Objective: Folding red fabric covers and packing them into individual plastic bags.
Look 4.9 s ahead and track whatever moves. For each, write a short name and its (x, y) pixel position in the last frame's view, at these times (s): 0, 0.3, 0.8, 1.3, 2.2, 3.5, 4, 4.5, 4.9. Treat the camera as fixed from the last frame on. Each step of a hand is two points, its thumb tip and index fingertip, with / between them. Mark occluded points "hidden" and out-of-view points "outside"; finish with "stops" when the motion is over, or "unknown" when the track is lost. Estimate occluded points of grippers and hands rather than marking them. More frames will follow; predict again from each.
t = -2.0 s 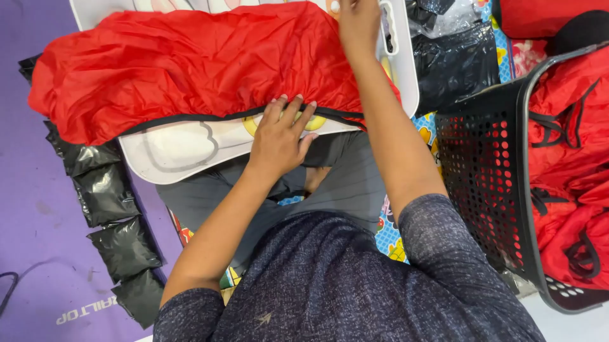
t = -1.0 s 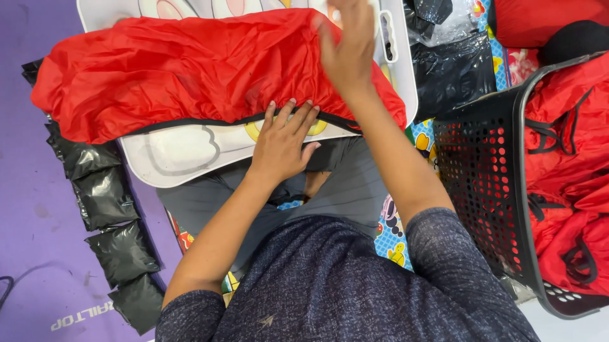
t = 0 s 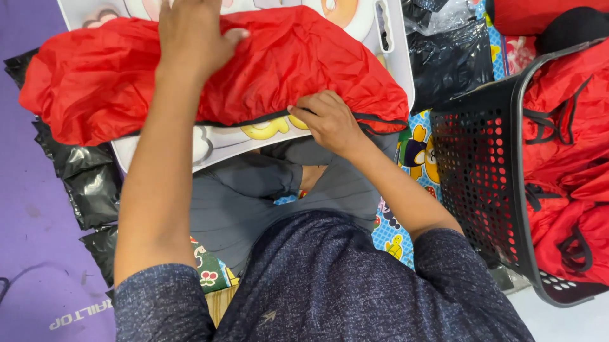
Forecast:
red fabric cover with black trim: (217, 74) (224, 74) (227, 73) (240, 70) (247, 69) (250, 64) (252, 60) (258, 53) (256, 58)
left hand: (231, 27)/(221, 7) (206, 13)/(198, 7) (152, 5)/(142, 4) (161, 42)/(137, 55) (172, 70)/(128, 26) (112, 99)/(113, 95) (132, 156)/(134, 146) (176, 150)/(171, 134) (140, 146)/(150, 137)
right hand: (300, 117)/(293, 110) (305, 122)/(296, 115) (305, 122)/(294, 113) (312, 112)/(302, 96) (308, 122)/(308, 92) (305, 116)/(300, 87) (307, 108)/(308, 73) (235, 165)/(225, 135) (227, 159)/(227, 136)

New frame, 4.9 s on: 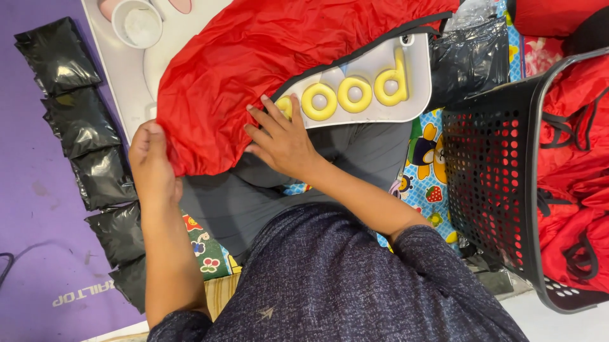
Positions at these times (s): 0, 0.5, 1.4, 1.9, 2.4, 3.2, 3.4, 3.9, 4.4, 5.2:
red fabric cover with black trim: (278, 43) (271, 35) (260, 29) (249, 51) (245, 41) (208, 35) (228, 25) stops
left hand: (155, 128)/(165, 120) (213, 123)/(157, 122) (183, 123)/(153, 114) (151, 147)/(139, 135) (75, 130)/(84, 108) (56, 38)/(46, 24) (32, 75)/(18, 62) (251, 90)/(252, 56) (232, 74)/(241, 67) (259, 91)/(235, 52)
right hand: (242, 147)/(244, 123) (245, 100)/(244, 90) (229, 84)/(227, 83) (260, 53)/(252, 32) (330, 1)/outside (341, 17)/(334, 13) (346, 9)/(344, 14) (332, 17)/outside (332, 139)/(327, 131) (422, 95)/(427, 79)

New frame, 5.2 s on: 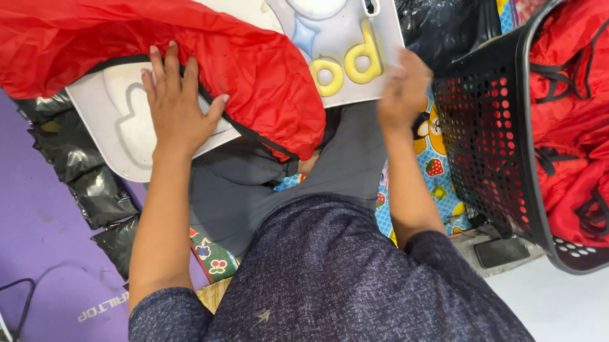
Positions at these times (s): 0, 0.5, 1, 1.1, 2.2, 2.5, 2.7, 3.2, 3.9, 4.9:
red fabric cover with black trim: (181, 30) (167, 29) (158, 26) (161, 26) (165, 23) (176, 20) (171, 21) (175, 15) (184, 38) (185, 46)
green scouring pad: hidden (401, 94) (250, 99) (237, 98) (223, 45) (237, 37) (246, 32) (241, 57) (234, 90) (248, 22)
left hand: (226, 93)/(194, 57) (228, 97)/(202, 59) (245, 98)/(219, 60) (239, 98)/(218, 64) (247, 102)/(219, 62) (247, 100)/(220, 59) (246, 101)/(220, 60) (250, 102)/(224, 59) (172, 65)/(169, 36) (167, 76)/(144, 65)
right hand: (398, 71)/(400, 53) (406, 104)/(408, 107) (258, 91)/(256, 88) (242, 86)/(230, 77) (235, 78)/(212, 59) (240, 43)/(219, 27) (262, 46)/(237, 32) outside (234, 136)/(235, 90) (268, 48)/(248, 22)

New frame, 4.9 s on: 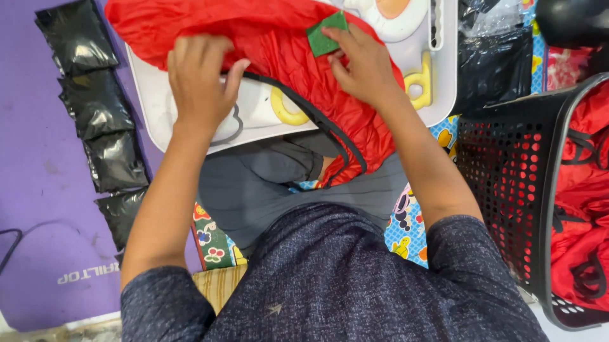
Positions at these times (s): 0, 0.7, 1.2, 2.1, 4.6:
red fabric cover with black trim: (266, 43) (272, 34) (274, 35) (265, 48) (269, 20)
green scouring pad: (326, 34) hidden hidden outside hidden
left hand: (242, 65)/(228, 51) (235, 69)/(232, 41) (233, 69)/(221, 37) (130, 66)/(115, 25) outside
right hand: (337, 61)/(327, 34) (283, 7)/(276, 3) unknown

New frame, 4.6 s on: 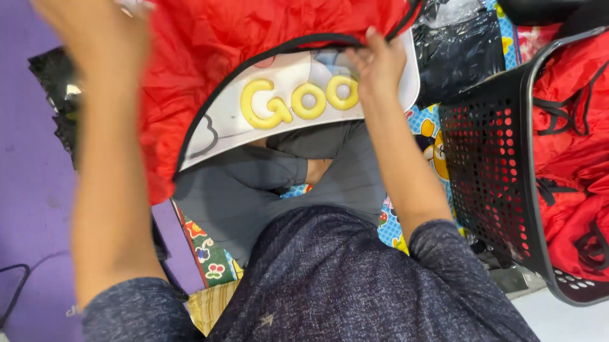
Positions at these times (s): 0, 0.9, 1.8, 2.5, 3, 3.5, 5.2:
red fabric cover with black trim: (233, 27) (216, 42) (214, 45) (252, 37) (240, 48) (256, 35) (270, 45)
green scouring pad: hidden (432, 34) outside (315, 20) (303, 34) hidden hidden
left hand: (170, 11)/outside (301, 100)/(297, 70) (325, 119)/(329, 92) (115, 73)/(93, 63) (71, 84)/(76, 78) (116, 89)/(100, 76) (139, 99)/(118, 76)
right hand: (374, 33)/(376, 26) (405, 54)/(417, 37) (316, 14)/outside (321, 26)/(304, 4) (309, 32)/(290, 19) (282, 18)/(268, 14) unknown

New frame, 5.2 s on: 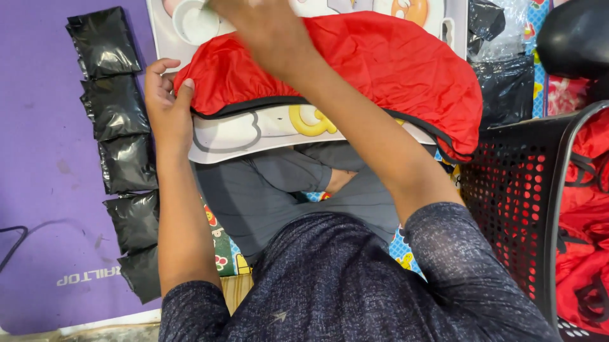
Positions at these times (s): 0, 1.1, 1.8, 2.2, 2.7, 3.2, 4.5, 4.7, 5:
red fabric cover with black trim: (328, 59) (329, 74) (326, 77) (327, 75) (323, 55) (319, 55) (280, 46) stops
left hand: (190, 87)/(177, 62) (175, 88)/(161, 70) (188, 109)/(176, 74) (194, 118)/(182, 79) (148, 96)/(146, 94) (130, 87)/(134, 94) (385, 121)/(405, 105) (385, 120)/(404, 104) (385, 121)/(396, 112)

